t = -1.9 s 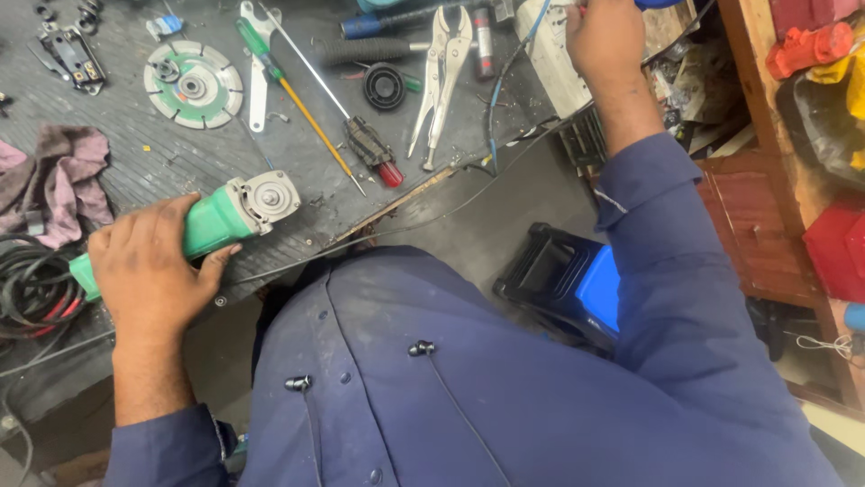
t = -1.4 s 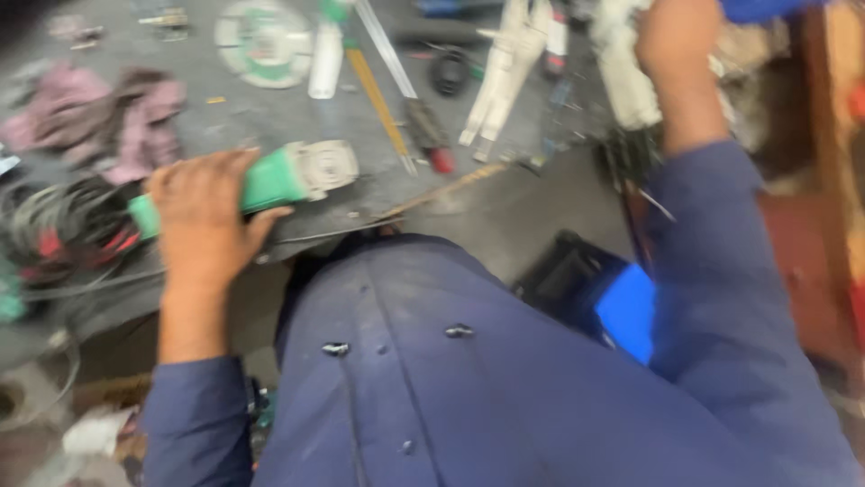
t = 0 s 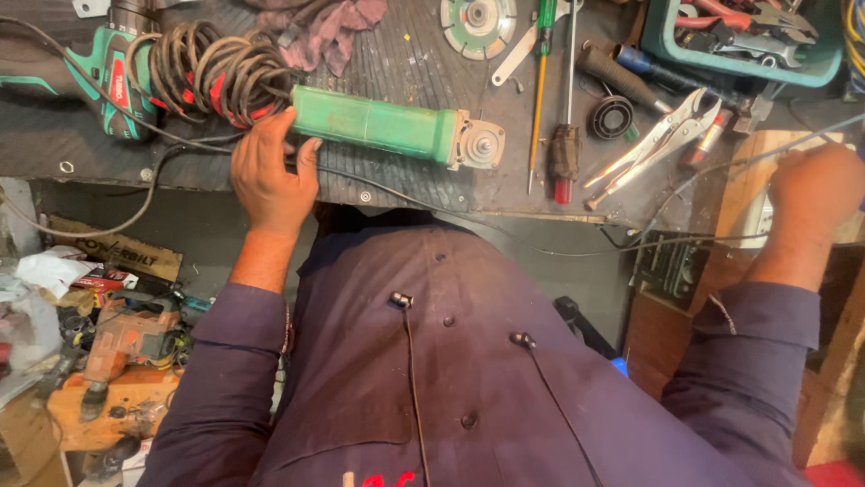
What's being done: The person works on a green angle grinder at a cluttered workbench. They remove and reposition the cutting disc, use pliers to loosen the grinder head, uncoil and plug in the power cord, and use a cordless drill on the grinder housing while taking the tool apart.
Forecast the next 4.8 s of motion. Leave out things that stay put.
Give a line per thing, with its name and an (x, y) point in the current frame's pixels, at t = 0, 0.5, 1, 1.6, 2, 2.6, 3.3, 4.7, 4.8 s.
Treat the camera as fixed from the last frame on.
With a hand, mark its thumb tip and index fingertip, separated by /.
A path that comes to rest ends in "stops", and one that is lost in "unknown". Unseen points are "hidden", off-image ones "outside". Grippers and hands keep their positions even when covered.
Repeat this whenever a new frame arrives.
left hand: (316, 140)/(289, 112) (317, 140)/(289, 111) (317, 140)/(289, 112) (318, 140)/(290, 111) (319, 141)/(290, 111) (308, 115)/(280, 97) (427, 176)/(436, 97) (308, 122)/(285, 109) (300, 114)/(272, 104)

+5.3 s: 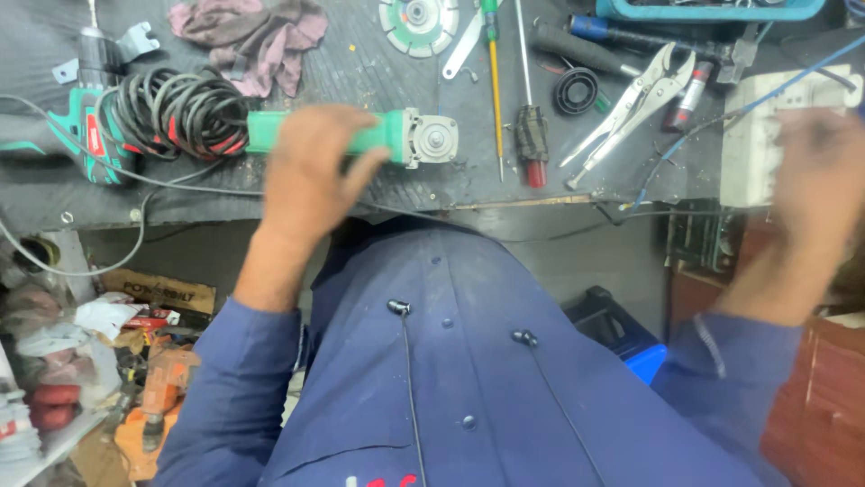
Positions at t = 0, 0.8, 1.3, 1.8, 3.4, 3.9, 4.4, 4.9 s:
grey test lead with red clip: (203, 189) (212, 190) (217, 192) (218, 192) (218, 195) (134, 199) outside outside
left hand: (379, 153)/(364, 122) (444, 143)/(441, 124) (442, 143)/(442, 121) (431, 147)/(434, 135) (394, 120)/(391, 117) (397, 225)/(415, 178) (51, 187)/(83, 176) outside
right hand: (779, 134)/(777, 137) (534, 213)/(535, 214) (523, 214)/(523, 216) (506, 207)/(504, 209) (531, 185)/(529, 181) (435, 232)/(427, 208) outside (309, 221)/(315, 203)

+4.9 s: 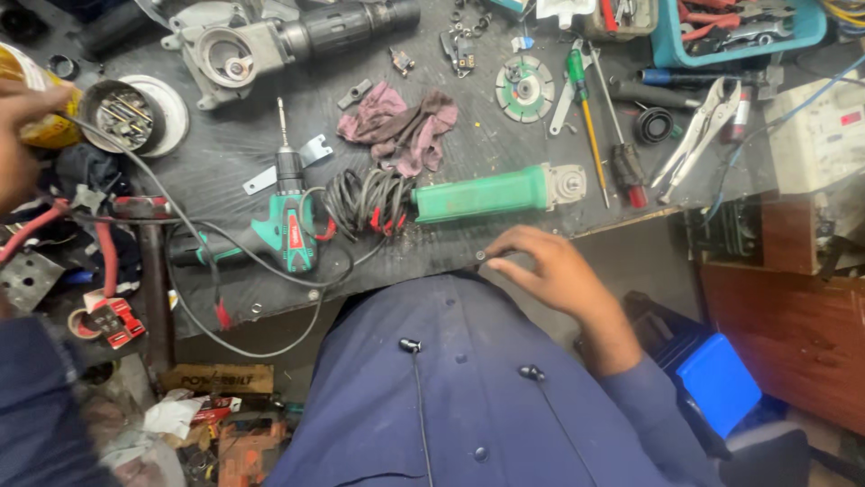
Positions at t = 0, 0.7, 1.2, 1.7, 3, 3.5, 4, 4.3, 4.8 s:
teal and black cordless drill: (281, 227) (284, 225) (442, 75) (736, 205) (656, 248) (656, 250) (651, 278) (655, 306) (656, 348)
grey test lead with red clip: (182, 216) (296, 207) stops
left hand: (61, 117)/(60, 87) (295, 126)/(283, 120) (417, 106)/(418, 99) (625, 123)/(618, 121) (559, 214)/(583, 135) (558, 214)/(573, 153) (522, 220)/(535, 154) (524, 220)/(534, 153) (522, 189)/(532, 156)
right hand: (493, 268)/(494, 252) (507, 250)/(507, 238) (586, 163)/(612, 118) (728, 250)/(700, 182) (646, 264)/(630, 190) (639, 260)/(622, 193) (637, 282)/(628, 200) (638, 288)/(629, 210) (644, 293)/(631, 237)

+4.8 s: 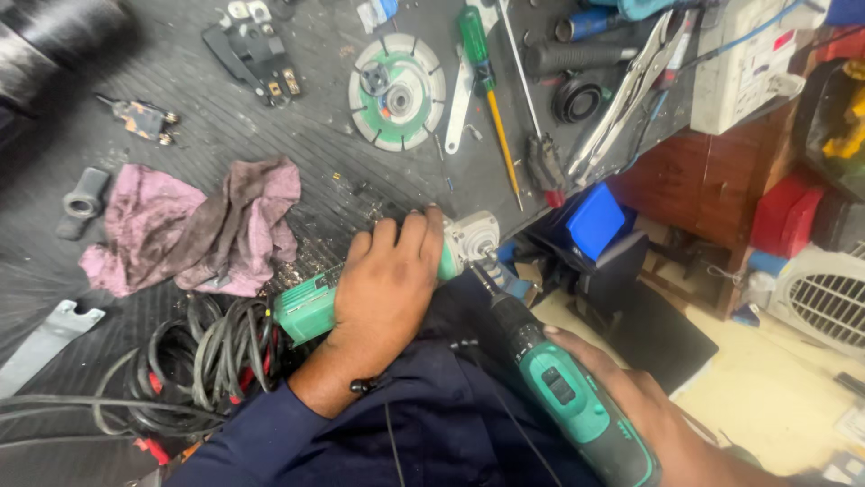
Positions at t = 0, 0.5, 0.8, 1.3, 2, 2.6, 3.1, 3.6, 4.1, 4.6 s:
green angle grinder: (387, 275) (388, 272) (387, 276) (386, 276) (386, 280) (394, 319) (386, 284) (386, 269) stops
teal and black cordless drill: (573, 399) (571, 408) (571, 406) (577, 404) (569, 402) (592, 404) (568, 389) (575, 403) (579, 410) (582, 404)
left hand: (422, 258)/(428, 205) (422, 255)/(430, 204) (424, 254)/(430, 205) (424, 256)/(430, 204) (445, 286)/(448, 211) (521, 408)/(565, 377) (415, 266)/(421, 214) (418, 258)/(419, 213) stops
right hand: (574, 433)/(557, 336) (578, 437)/(557, 342) (574, 437)/(552, 343) (571, 430)/(552, 337) (565, 422)/(561, 333) (552, 416)/(562, 331) (553, 420)/(550, 325) (578, 426)/(562, 342) (586, 450)/(562, 348) (580, 433)/(557, 345)

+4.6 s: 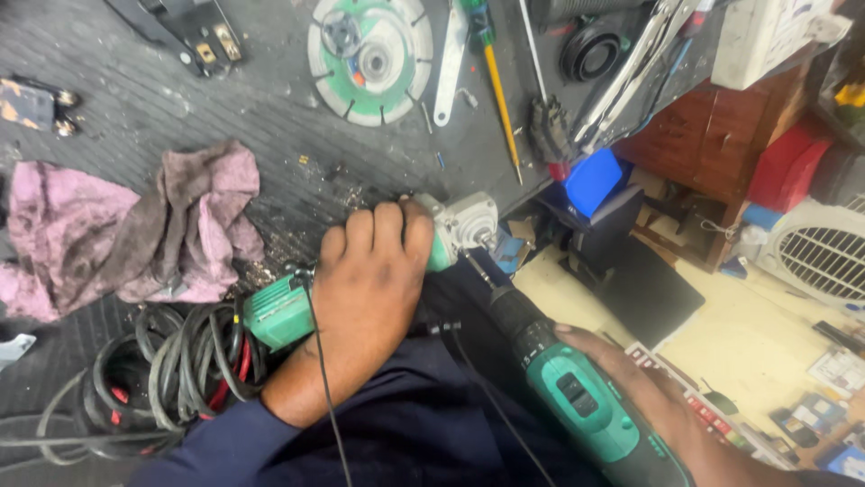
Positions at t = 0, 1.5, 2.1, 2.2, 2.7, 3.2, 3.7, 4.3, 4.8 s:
green angle grinder: (370, 271) (370, 309) (381, 310) (384, 312) (390, 313) (392, 318) (385, 320) (372, 297) (368, 283)
teal and black cordless drill: (587, 403) (597, 368) (617, 400) (607, 372) (687, 322) (661, 288) (663, 300) (646, 326) (658, 322)
left hand: (409, 246)/(408, 205) (464, 275)/(454, 261) (465, 265)/(457, 255) (465, 265)/(460, 256) (437, 227)/(420, 227) (492, 249)/(497, 210) (491, 252)/(489, 214) (381, 295)/(366, 243) (379, 293)/(369, 249)
right hand: (584, 435)/(560, 337) (600, 406)/(565, 305) (598, 418)/(577, 348) (588, 402)/(571, 320) (653, 366)/(669, 265) (628, 331)/(640, 235) (628, 342)/(637, 247) (627, 360)/(626, 269) (625, 369)/(622, 268)

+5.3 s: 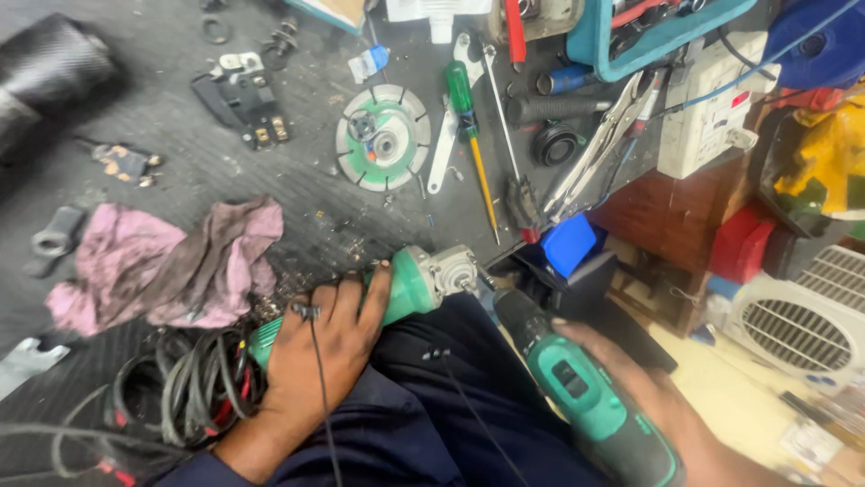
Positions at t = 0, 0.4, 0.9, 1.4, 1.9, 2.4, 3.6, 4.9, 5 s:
teal and black cordless drill: (584, 399) (586, 410) (596, 409) (593, 417) (584, 414) (593, 381) (633, 372) (565, 382) (566, 388)
left hand: (363, 313)/(380, 261) (361, 315)/(381, 263) (360, 314)/(381, 260) (361, 312)/(378, 262) (364, 313)/(378, 262) (363, 316)/(380, 264) (461, 251)/(462, 237) (369, 335)/(367, 272) (366, 337)/(370, 272)
right hand: (589, 423)/(574, 333) (600, 431)/(581, 347) (600, 440)/(584, 345) (600, 423)/(588, 353) (601, 429)/(583, 347) (599, 449)/(570, 323) (608, 408)/(619, 325) (555, 418)/(532, 331) (556, 422)/(530, 338)

